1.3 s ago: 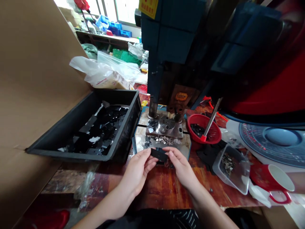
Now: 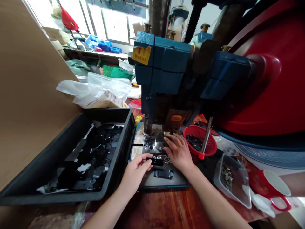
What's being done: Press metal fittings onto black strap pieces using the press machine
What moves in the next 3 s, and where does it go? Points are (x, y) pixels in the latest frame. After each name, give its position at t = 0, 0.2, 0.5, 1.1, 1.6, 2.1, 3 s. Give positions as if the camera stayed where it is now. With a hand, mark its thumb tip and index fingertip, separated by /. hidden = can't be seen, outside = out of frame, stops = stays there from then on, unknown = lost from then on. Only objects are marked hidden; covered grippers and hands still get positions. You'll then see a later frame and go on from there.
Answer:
flat black strap piece: (156, 162) (162, 151) (163, 138) stops
left hand: (152, 160)/(153, 156) (157, 152)/(157, 148) (161, 139)/(162, 137) (155, 141)/(156, 136) (143, 187)/(146, 176) (145, 188)/(145, 173) (148, 157)/(147, 152)
right hand: (166, 148)/(165, 139) (170, 149)/(167, 141) (169, 139)/(167, 139) (176, 141)/(173, 140) (183, 181)/(180, 171) (185, 187)/(181, 180) (167, 138)/(166, 140)

